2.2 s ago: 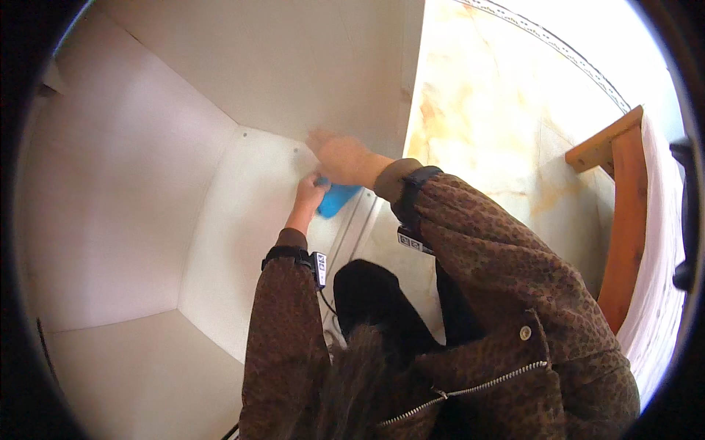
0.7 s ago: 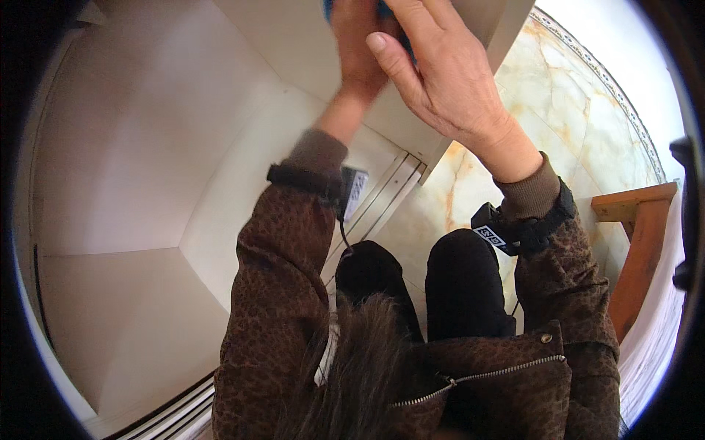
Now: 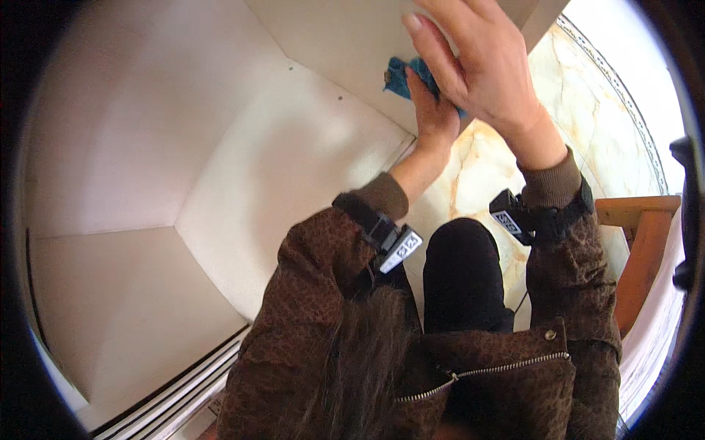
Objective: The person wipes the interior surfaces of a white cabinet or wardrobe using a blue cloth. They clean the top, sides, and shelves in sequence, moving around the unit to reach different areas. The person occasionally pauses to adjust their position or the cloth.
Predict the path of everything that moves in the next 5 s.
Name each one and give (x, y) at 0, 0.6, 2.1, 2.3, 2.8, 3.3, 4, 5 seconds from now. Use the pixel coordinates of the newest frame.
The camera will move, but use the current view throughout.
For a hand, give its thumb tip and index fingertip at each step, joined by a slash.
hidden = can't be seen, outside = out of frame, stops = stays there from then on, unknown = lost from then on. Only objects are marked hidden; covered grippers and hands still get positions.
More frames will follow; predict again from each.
blue cloth: (414, 81) outside (356, 10) (427, 56) (373, 1) (479, 67) outside (510, 129)
left hand: (446, 78)/(416, 68) outside outside (447, 70)/(437, 46) (384, 4)/outside (547, 73)/(534, 39) (603, 62)/outside (537, 140)/(525, 91)
right hand: (420, 23)/outside (420, 36)/outside outside outside outside outside unknown

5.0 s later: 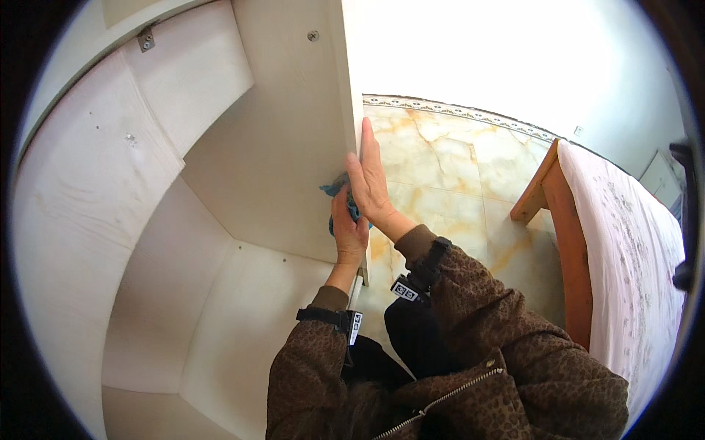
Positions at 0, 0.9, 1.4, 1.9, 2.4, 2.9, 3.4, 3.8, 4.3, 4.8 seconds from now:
blue cloth: (347, 200) (333, 152) (341, 220) (341, 196) (369, 162) (364, 113) (351, 195) (343, 194) (356, 256) (357, 261)
left hand: (366, 195)/(345, 173) (360, 173)/(338, 154) (360, 211)/(340, 201) (365, 198)/(339, 183) (370, 172)/(361, 138) (325, 130)/(317, 96) (330, 162)/(328, 137) (342, 170)/(328, 133) (346, 175)/(326, 129) (337, 179)/(316, 133)
right hand: (347, 157)/(368, 121) (342, 166)/(343, 161) (353, 204)/(340, 217) (351, 205)/(351, 216) (379, 175)/(373, 135) (396, 46)/(399, 30) (338, 183)/(353, 152) (343, 165)/(344, 140) (369, 220)/(355, 226) (357, 229)/(344, 241)

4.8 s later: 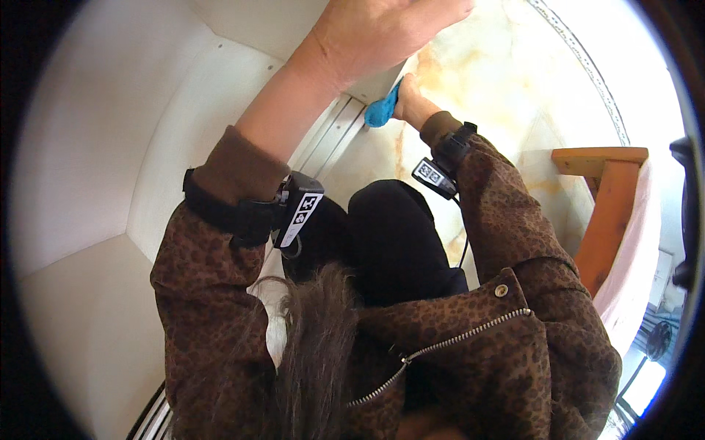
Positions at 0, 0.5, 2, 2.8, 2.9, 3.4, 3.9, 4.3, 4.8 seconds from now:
blue cloth: (382, 109) (465, 19) (550, 8) outside outside hidden hidden hidden outside
left hand: outside (492, 26)/outside (491, 22)/outside outside (458, 7)/outside unknown
right hand: (400, 71)/(375, 78) outside (600, 44)/outside unknown

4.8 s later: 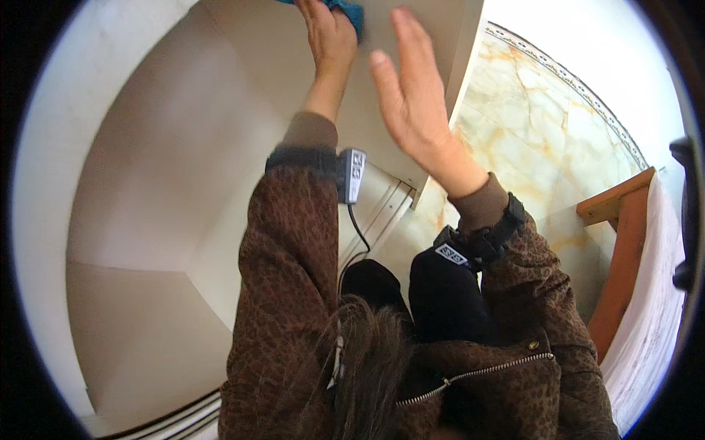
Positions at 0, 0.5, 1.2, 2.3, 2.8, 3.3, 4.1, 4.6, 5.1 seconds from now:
blue cloth: (339, 11) (344, 39) hidden (371, 210) (375, 198) (338, 244) (340, 237) (288, 298) (314, 279)
left hand: (346, 9)/outside (381, 55)/(352, 32) (430, 88)/(412, 64) (370, 237)/(375, 217) (374, 227)/(379, 204) (330, 272)/(347, 249) (331, 267)/(348, 244) (286, 318)/(295, 293) (319, 304)/(325, 274)
right hand: (379, 60)/(397, 14) (390, 43)/(400, 3) (387, 53)/(384, 15) (404, 154)/(408, 150) (407, 146)/(412, 143) (406, 148)/(411, 142) (414, 144)/(415, 135) unknown

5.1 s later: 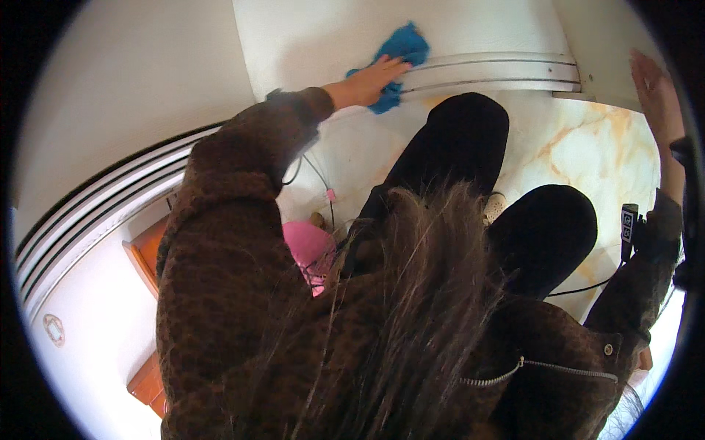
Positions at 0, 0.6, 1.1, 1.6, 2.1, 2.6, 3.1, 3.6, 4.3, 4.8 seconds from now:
blue cloth: (394, 62) (371, 76) (353, 71) (348, 63) (351, 77) (370, 105) (372, 112) (559, 161) hidden hidden
left hand: (377, 90)/(411, 65) (358, 95)/(377, 79) (337, 100)/(359, 74) (343, 105)/(355, 68) (348, 101)/(364, 71) (351, 112)/(376, 99) (346, 109)/(350, 111) (538, 160)/(564, 124) unknown
right hand: (634, 60)/(634, 47) (628, 82)/(627, 66) (629, 75)/(628, 83) (627, 86)/(630, 96) (610, 78)/(615, 92) (612, 163)/(613, 172) (535, 270)/(533, 268) (639, 345)/(645, 317) unknown

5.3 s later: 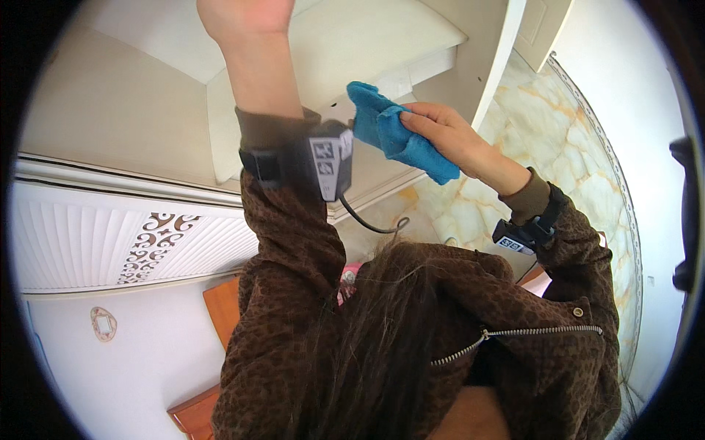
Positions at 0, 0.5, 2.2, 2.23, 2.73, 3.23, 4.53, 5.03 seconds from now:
blue cloth: (395, 132) (412, 144) (412, 220) (411, 220) (407, 219) (407, 216) (410, 207) (418, 185)
left hand: outside (283, 38)/(310, 29) (331, 75)/(362, 68) (332, 75)/(362, 69) (337, 74)/(364, 70) (359, 75)/(368, 68) (394, 81)/(400, 89) (389, 80)/(402, 88)
right hand: (399, 116)/(385, 120) (405, 125)/(405, 117) (392, 206)/(381, 205) (392, 208)/(380, 207) (386, 202)/(378, 205) (385, 193)/(383, 206) (391, 172)/(383, 194) (389, 160)/(378, 159)

